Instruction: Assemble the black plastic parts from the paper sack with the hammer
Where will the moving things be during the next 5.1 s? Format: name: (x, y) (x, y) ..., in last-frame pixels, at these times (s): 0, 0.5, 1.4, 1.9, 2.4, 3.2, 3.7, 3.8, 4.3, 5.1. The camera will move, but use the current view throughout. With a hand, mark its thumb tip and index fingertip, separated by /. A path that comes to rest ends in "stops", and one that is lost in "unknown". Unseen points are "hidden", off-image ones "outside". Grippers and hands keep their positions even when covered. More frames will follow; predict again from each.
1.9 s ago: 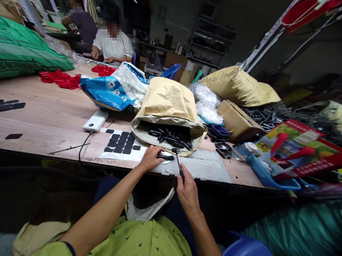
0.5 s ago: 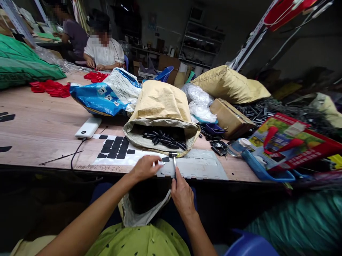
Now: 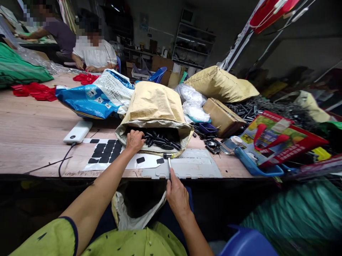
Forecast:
small hammer with black grip: (170, 169) (172, 168) (157, 172) (169, 169) (169, 170) (169, 170) (169, 170) (169, 170) (168, 171) (166, 171)
black plastic part: hidden (156, 161) (155, 160) (155, 160) (155, 160) (147, 198) hidden hidden hidden hidden
left hand: (145, 140)/(145, 138) (155, 163)/(155, 159) (153, 162)/(153, 160) (152, 163)/(153, 159) (151, 163)/(153, 159) (146, 201)/(148, 198) (146, 141)/(146, 139) (145, 137)/(143, 134) (141, 137)/(138, 137) (154, 161)/(154, 157)
right hand: (170, 182)/(171, 168) (174, 181)/(174, 170) (158, 183)/(159, 173) (170, 181)/(171, 170) (170, 183)/(171, 170) (171, 183)/(171, 170) (171, 184)/(171, 171) (171, 184)/(171, 171) (171, 184)/(171, 170) (169, 185)/(169, 172)

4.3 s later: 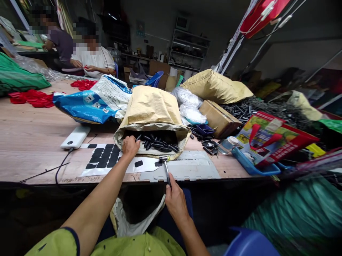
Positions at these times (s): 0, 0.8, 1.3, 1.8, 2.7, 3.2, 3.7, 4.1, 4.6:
black plastic part: hidden (153, 161) (153, 161) (152, 161) (152, 163) (145, 199) hidden hidden hidden
left hand: (139, 140)/(136, 141) (152, 163)/(153, 160) (152, 164)/(152, 160) (151, 164)/(151, 160) (150, 165)/(150, 161) (143, 203)/(142, 201) (161, 180)/(163, 179) (166, 150)/(167, 150) (148, 162)/(150, 158)

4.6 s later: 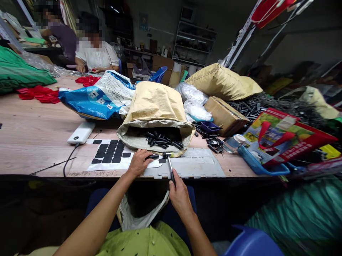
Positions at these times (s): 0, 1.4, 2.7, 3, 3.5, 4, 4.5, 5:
small hammer with black grip: (171, 170) (162, 169) (169, 169) (169, 169) (169, 168) (169, 168) (167, 171) (166, 169)
black plastic part: (152, 157) (153, 160) (149, 191) hidden hidden hidden hidden hidden
black plastic part: hidden hidden hidden hidden hidden (154, 153) (155, 160) (156, 159)
left hand: (152, 158)/(154, 154) (153, 163)/(154, 159) (151, 195)/(152, 193) (147, 205)/(149, 202) (159, 131)/(155, 136) (154, 154)/(152, 152) (156, 161)/(156, 158) (155, 161)/(156, 157)
right hand: (172, 181)/(173, 168) (163, 183)/(166, 171) (169, 183)/(172, 171) (170, 183)/(172, 171) (170, 183)/(171, 171) (168, 183)/(171, 170) (172, 186)/(172, 173) (169, 185)/(169, 172)

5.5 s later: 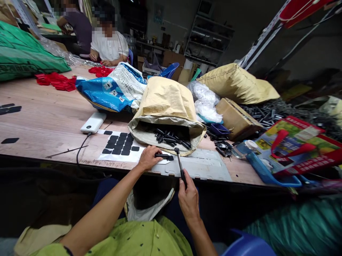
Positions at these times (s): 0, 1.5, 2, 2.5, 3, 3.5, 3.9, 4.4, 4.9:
small hammer with black grip: (181, 167) (180, 166) (180, 166) (180, 167) (181, 166) (182, 169) (175, 169) (168, 170) (178, 168)
black plastic part: (164, 156) (159, 193) hidden hidden hidden hidden hidden hidden hidden
black plastic part: hidden hidden hidden hidden (167, 151) (164, 157) stops
left hand: (161, 158)/(162, 154) (158, 193)/(157, 193) (167, 187)/(169, 184) (172, 136)/(172, 136) (166, 148)/(165, 149) (164, 159)/(164, 155) (163, 159)/(163, 155) (163, 159)/(162, 156) (160, 158)/(161, 154)
right hand: (182, 180)/(183, 169) (184, 184)/(183, 170) (184, 184)/(183, 170) (185, 185)/(183, 170) (185, 184)/(184, 170) (184, 184)/(185, 173) (178, 185)/(178, 172) (172, 185)/(172, 172) (181, 185)/(181, 171)

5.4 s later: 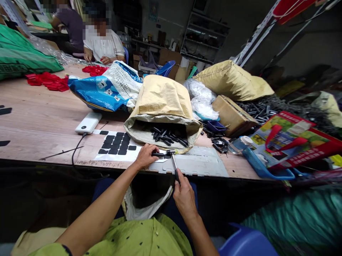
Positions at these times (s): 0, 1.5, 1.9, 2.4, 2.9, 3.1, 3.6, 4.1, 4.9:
small hammer with black grip: (175, 166) (175, 165) (175, 165) (175, 166) (169, 168) (167, 167) (174, 166) stops
left hand: (157, 157)/(159, 153) (169, 150)/(170, 148) (166, 143)/(166, 141) (161, 157)/(161, 153) (160, 156)/(161, 153) (160, 157)/(160, 153) (158, 156)/(159, 152) (159, 150)/(159, 153) (163, 159)/(163, 160)
right hand: (179, 182)/(177, 169) (179, 184)/(178, 168) (179, 184)/(178, 169) (176, 182)/(177, 169) (171, 184)/(172, 171) (168, 183)/(169, 169) (175, 180)/(176, 169) (176, 182)/(177, 169) (177, 183)/(177, 169)

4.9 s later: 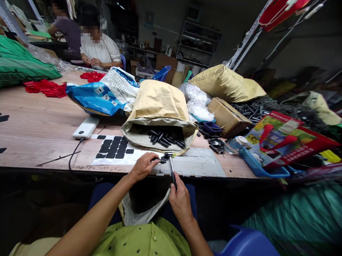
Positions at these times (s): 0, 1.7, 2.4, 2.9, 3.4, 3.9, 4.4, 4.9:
small hammer with black grip: (172, 169) (173, 168) (168, 169) (163, 169) (169, 169) stops
black plastic part: hidden (158, 156) (157, 157) (156, 156) (158, 158) (158, 158) (160, 173) hidden
left hand: (160, 161)/(160, 162) (158, 158)/(158, 155) (158, 159)/(159, 155) (157, 159)/(158, 154) (157, 160)/(157, 156) (155, 160)/(156, 157) (160, 175)/(161, 173) (149, 193)/(151, 190)
right hand: (174, 184)/(174, 171) (174, 183)/(175, 171) (168, 188)/(170, 174) (164, 186)/(165, 173) (170, 183)/(172, 173) stops

